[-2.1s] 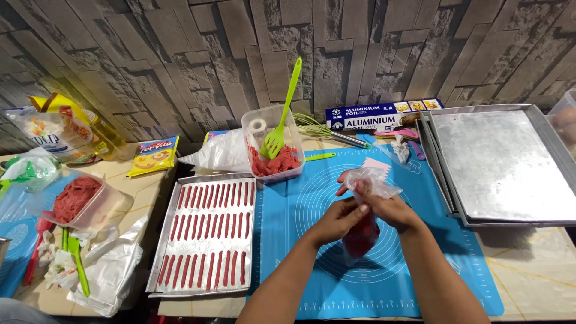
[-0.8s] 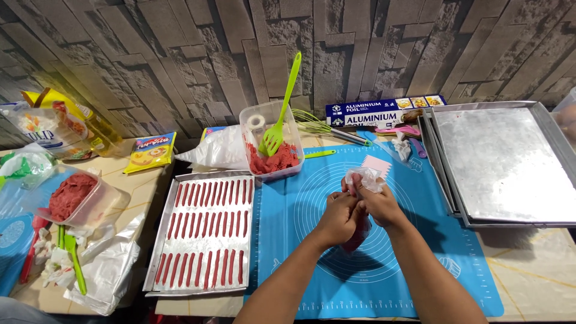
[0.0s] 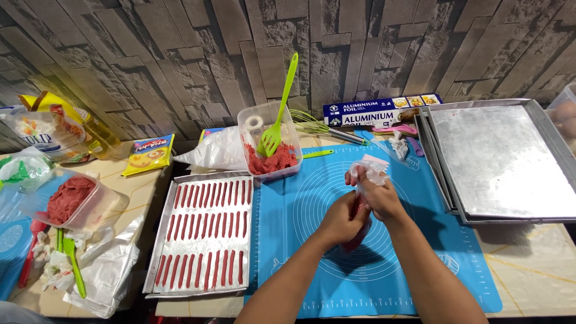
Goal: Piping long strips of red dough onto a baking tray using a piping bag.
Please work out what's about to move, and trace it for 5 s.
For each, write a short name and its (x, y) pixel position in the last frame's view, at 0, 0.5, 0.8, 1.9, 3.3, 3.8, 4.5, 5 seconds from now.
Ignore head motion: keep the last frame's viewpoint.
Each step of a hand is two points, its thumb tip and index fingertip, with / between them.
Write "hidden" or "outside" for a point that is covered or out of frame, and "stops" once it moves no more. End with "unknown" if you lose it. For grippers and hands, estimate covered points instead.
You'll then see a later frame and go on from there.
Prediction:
clear piping bag filled with red dough: (360, 216) (359, 223) (363, 231) (318, 196) (322, 196) (322, 196) (325, 203) (324, 198)
left hand: (370, 206)/(366, 208) (362, 196)/(366, 212) (361, 197)/(364, 217) (289, 171)/(298, 181) (299, 172)/(307, 182) (296, 171)/(308, 181) (301, 171)/(311, 183) (302, 168)/(314, 179)
right hand: (356, 160)/(348, 183) (358, 158)/(350, 182) (355, 162)/(348, 181) (324, 201)/(313, 187) (316, 206)/(313, 193) (311, 219)/(311, 191) (323, 195)/(310, 193) (315, 193)/(315, 190)

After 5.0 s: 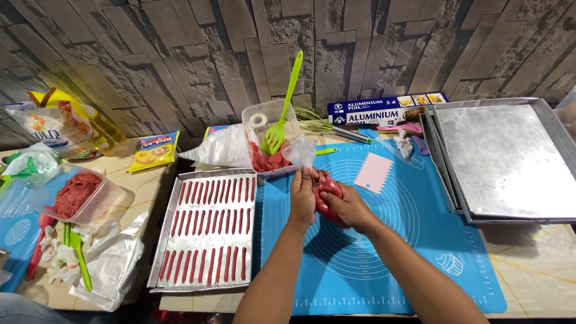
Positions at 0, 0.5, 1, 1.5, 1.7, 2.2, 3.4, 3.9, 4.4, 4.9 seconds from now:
clear piping bag filled with red dough: (328, 196) (326, 194) (306, 194) (298, 186) (312, 195) (345, 218) (346, 223) (355, 230) stops
left hand: (306, 166)/(317, 177) (298, 168)/(310, 179) (271, 166)/(282, 173) (260, 168)/(267, 173) (293, 163)/(300, 173) (350, 191)/(355, 192) (351, 199)/(361, 194) (369, 203)/(377, 209) (364, 198)/(368, 212) (364, 195)/(367, 211)
right hand: (319, 191)/(319, 189) (312, 211)/(314, 190) (314, 211)/(316, 217) (333, 202)/(333, 211) (338, 183)/(330, 181) (350, 173)/(343, 178) (351, 168)/(339, 175) (362, 168)/(350, 178) stops

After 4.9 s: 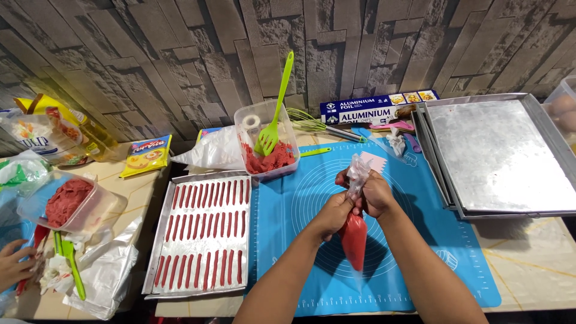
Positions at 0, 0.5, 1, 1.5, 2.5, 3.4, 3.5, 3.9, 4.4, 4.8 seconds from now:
clear piping bag filled with red dough: (354, 230) (350, 226) (348, 227) (349, 226) (351, 228) (356, 228) (356, 229) (336, 210) (295, 184) (292, 182)
left hand: (358, 195)/(361, 211) (351, 191)/(360, 193) (346, 188)/(353, 198) (348, 189)/(353, 194) (355, 192)/(357, 203) (360, 195)/(363, 208) (359, 195)/(360, 211) (323, 175)/(329, 190) (261, 170)/(272, 176) (253, 172)/(265, 177)
right hand: (354, 167)/(344, 177) (357, 164)/(352, 176) (341, 167)/(333, 185) (349, 160)/(345, 183) (351, 164)/(351, 186) (358, 160)/(357, 181) (357, 161)/(356, 181) (358, 161)/(336, 162) (326, 196)/(315, 197) (332, 191)/(331, 196)

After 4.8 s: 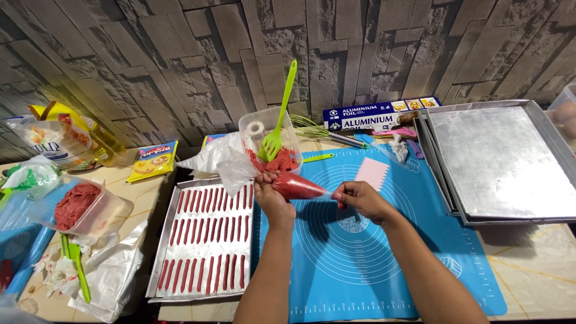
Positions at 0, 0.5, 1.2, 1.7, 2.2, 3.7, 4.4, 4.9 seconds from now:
clear piping bag filled with red dough: (294, 186) (293, 185) (326, 198) (325, 199) (324, 195) (327, 199) (324, 194) (321, 192)
left hand: (256, 176)/(268, 181) (260, 179)/(263, 183) (304, 175)/(313, 188) (305, 175)/(312, 190) (307, 171)/(318, 183) (308, 174)/(313, 188) (306, 172)/(310, 187) (301, 175)/(306, 186)
right hand: (334, 196)/(333, 200) (344, 180)/(336, 183) (323, 220)/(318, 195) (315, 224)/(315, 195) (316, 218)/(321, 186) (326, 218)/(324, 217) (317, 216)/(324, 185) (324, 208)/(327, 183)

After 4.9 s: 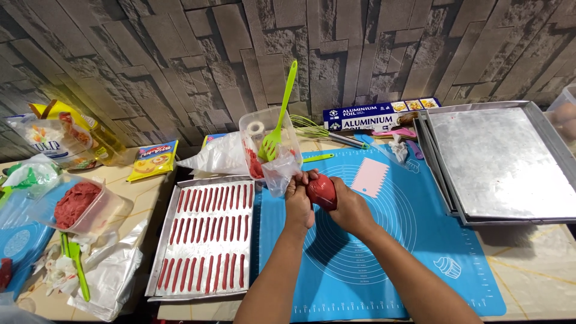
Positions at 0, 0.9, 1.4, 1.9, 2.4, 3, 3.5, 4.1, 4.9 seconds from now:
clear piping bag filled with red dough: (321, 192) (327, 196) (322, 193) (323, 189) (324, 197) (321, 192) (322, 188) (318, 180) (340, 184)
left hand: (301, 175)/(307, 186) (316, 178)/(318, 192) (298, 173)/(304, 187) (307, 175)/(311, 188) (311, 174)/(321, 187) (294, 171)/(300, 182) (307, 175)/(317, 166) (296, 173)/(290, 162) (314, 177)/(323, 195)
right hand: (325, 208)/(328, 183) (322, 222)/(324, 188) (324, 212)/(324, 189) (331, 205)/(334, 181) (319, 220)/(317, 211) (327, 215)/(321, 205) (326, 207)/(329, 178) (331, 181)/(323, 186) (333, 184)/(345, 168)

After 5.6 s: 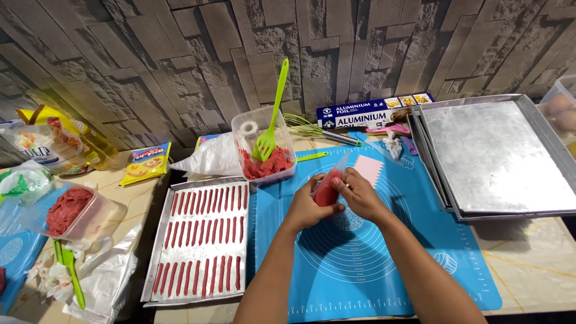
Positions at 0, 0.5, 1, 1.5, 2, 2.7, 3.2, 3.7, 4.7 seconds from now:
left hand: (348, 210)/(330, 176) (329, 209)/(321, 181) (332, 202)/(319, 181) (344, 203)/(329, 183) (347, 208)/(338, 190) (343, 212)/(331, 192) stops
right hand: (335, 180)/(332, 185) (354, 163)/(353, 165) (354, 163)/(347, 160) (319, 187)/(316, 189) (328, 182)/(322, 174) (352, 164)/(348, 162) (346, 169)/(347, 170) (354, 165)/(353, 173) (355, 165)/(345, 170)

